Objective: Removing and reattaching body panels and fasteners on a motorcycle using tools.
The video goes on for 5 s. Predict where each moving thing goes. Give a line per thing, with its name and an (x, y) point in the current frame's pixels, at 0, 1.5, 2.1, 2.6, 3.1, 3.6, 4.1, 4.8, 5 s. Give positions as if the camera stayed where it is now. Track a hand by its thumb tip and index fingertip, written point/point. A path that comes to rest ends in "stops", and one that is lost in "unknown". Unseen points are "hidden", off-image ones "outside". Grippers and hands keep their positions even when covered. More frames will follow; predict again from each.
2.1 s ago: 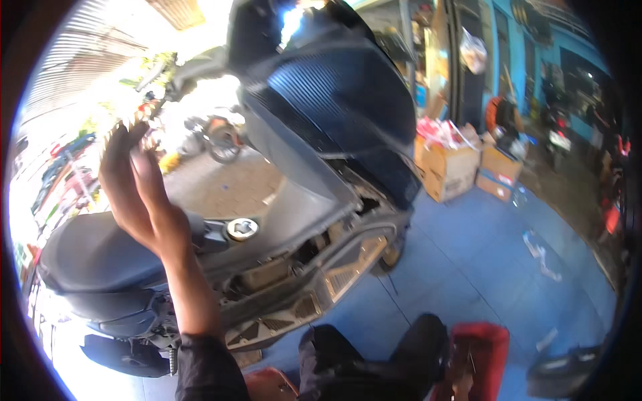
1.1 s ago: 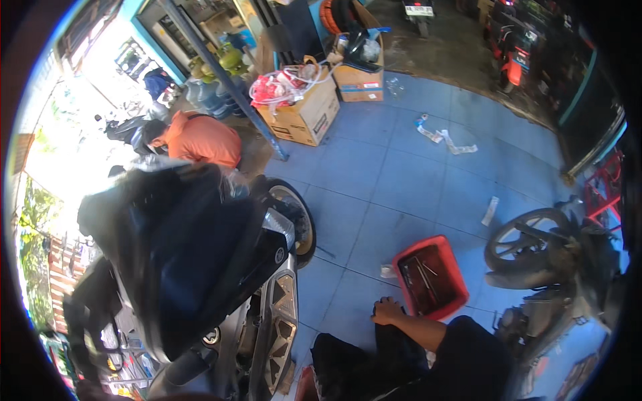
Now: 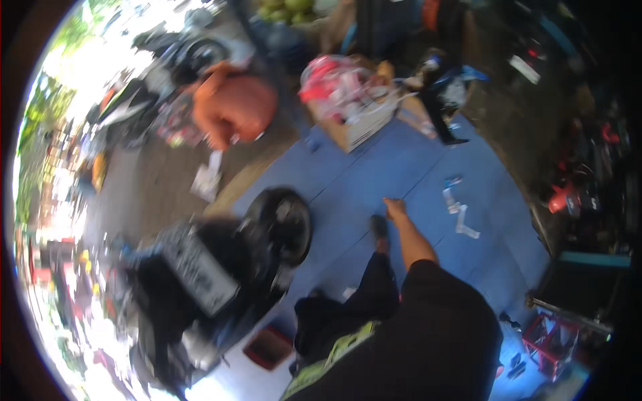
long glossy black scooter side panel: (434, 106) (549, 64) (395, 222) (344, 323) (288, 397) (234, 392) (222, 367) (236, 321) (237, 313)
left hand: (164, 387)/(157, 385) (184, 380)/(183, 393) (388, 296)/(379, 310) (360, 342)/(363, 342) outside/(294, 387) outside/(249, 385) (228, 385)/(226, 367) (224, 354)/(224, 347) (222, 346)/(224, 339)

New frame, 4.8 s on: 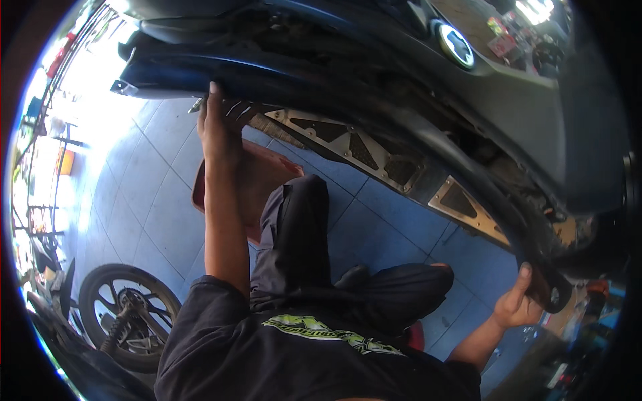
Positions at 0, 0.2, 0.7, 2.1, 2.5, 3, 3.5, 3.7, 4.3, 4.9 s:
long glossy black scooter side panel: (376, 112) (419, 122) (475, 161) (436, 137) (421, 149) (387, 197) (423, 149) (433, 133) (439, 116) (476, 146)
left hand: (213, 84)/(233, 84) (249, 71)/(266, 78) (306, 59)/(310, 68) (231, 103)/(261, 81) (225, 108)/(246, 98) unknown
right hand: (529, 266)/(528, 262) (544, 283)/(545, 280) (568, 271)/(576, 281) (522, 307)/(528, 310) (518, 319)/(527, 320) (515, 322)/(528, 320) (526, 310)/(535, 306) (536, 292)/(543, 296) (542, 260)/(553, 271) (552, 238)/(569, 257)

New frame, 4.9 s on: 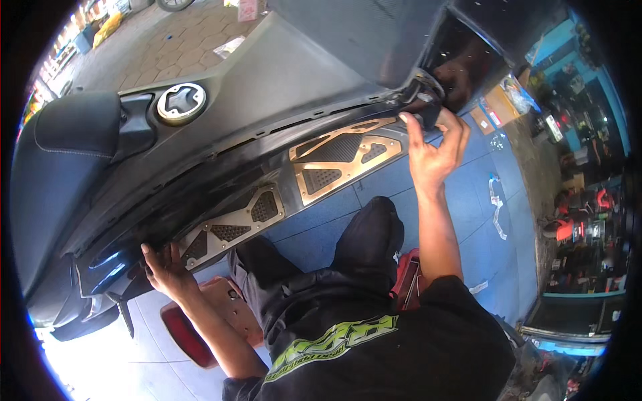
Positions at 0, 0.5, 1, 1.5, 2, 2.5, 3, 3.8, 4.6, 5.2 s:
long glossy black scooter side panel: (266, 155) (242, 168) (191, 204) (193, 208) (198, 186) (257, 166) (263, 168) (259, 155) (274, 144) (270, 145)
left hand: (144, 250)/(147, 241) (143, 249)/(144, 250) (150, 252)/(149, 254) (152, 238)/(145, 252) (157, 235)/(140, 268) (202, 191)/(192, 156) (215, 195)/(205, 150) (210, 198)/(194, 168) (213, 187)/(200, 156) (303, 150)/(262, 83)
right hand: (406, 115)/(437, 109) (399, 108)/(438, 106) (392, 108)/(436, 103) (386, 110)/(433, 108) (395, 107)/(437, 111) (385, 114)/(434, 111) (395, 122)/(434, 119) (411, 136)/(432, 134) (412, 128)/(439, 126) (408, 123)/(438, 132)

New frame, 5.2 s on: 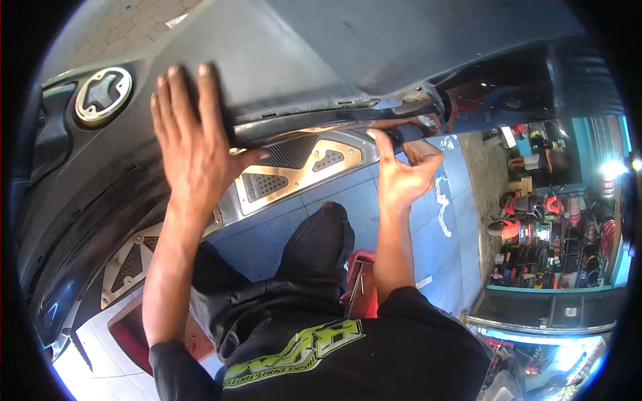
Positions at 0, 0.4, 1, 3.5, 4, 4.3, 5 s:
long glossy black scooter side panel: (206, 150) (199, 153) (179, 156) (227, 164) (176, 176) (163, 172) (182, 167)
left hand: (246, 155)/(201, 69) (254, 142)/(209, 49) (254, 140)/(208, 50) (371, 121)/(291, 58) (378, 95)/(301, 53) (368, 110)/(326, 64) (237, 103)/(185, 87)
right hand: (377, 130)/(411, 145) (380, 126)/(466, 136) (282, 148)/(345, 127) (438, 97)/(425, 86) (448, 103)/(431, 89) (446, 100)/(431, 84) (440, 102)/(425, 91)

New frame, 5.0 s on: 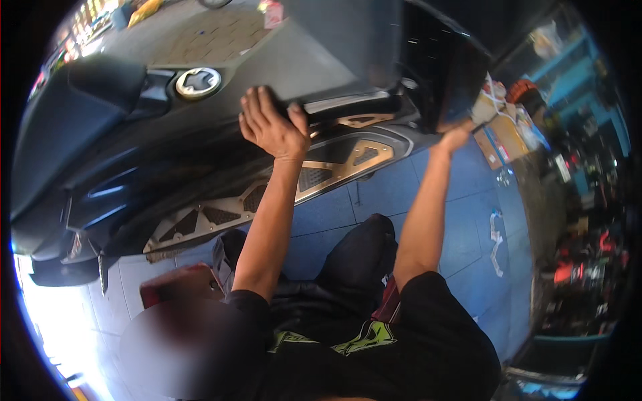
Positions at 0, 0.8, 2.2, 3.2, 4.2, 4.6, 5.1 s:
long glossy black scooter side panel: (256, 140) (308, 135) (223, 148) (198, 171) (201, 156) (202, 148) (199, 153)
left hand: (302, 102)/(266, 87) (409, 129)/(369, 75) (281, 34)/(268, 37) (212, 144)/(172, 123) (200, 150)/(144, 126) (175, 114)/(136, 126) (205, 112)/(180, 103)
right hand: (476, 118)/(465, 112) (472, 118)/(451, 117) (287, 100)/(312, 79) (207, 135)/(185, 96) (199, 124)/(196, 77) (171, 59)/(196, 53) (180, 51)/(192, 57)

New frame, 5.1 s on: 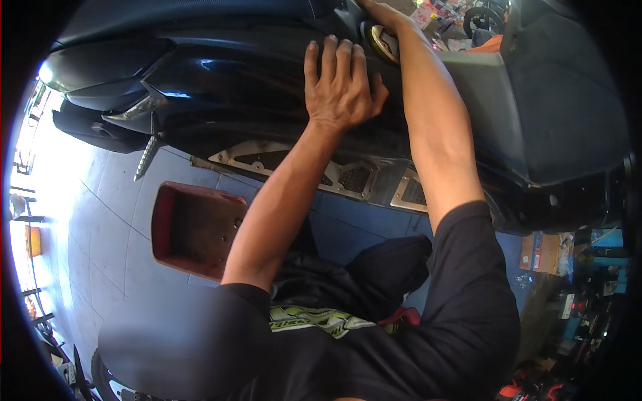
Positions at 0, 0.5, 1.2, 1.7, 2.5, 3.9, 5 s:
long glossy black scooter side panel: (346, 110) (333, 114) (306, 134) (288, 105) (290, 112) (337, 111) (338, 123)
left hand: (377, 77)/(359, 49) (371, 92)/(331, 51) (156, 111)/(114, 125) (164, 126)/(130, 128) (191, 99)/(135, 119) (272, 122)/(296, 35) (348, 90)/(316, 36)
right hand: outside/(357, 8) (337, 5)/outside (293, 118)/(300, 46) (289, 118)/(302, 48) (288, 118)/(303, 50) (319, 131)/(319, 115) (374, 138)/(400, 113)

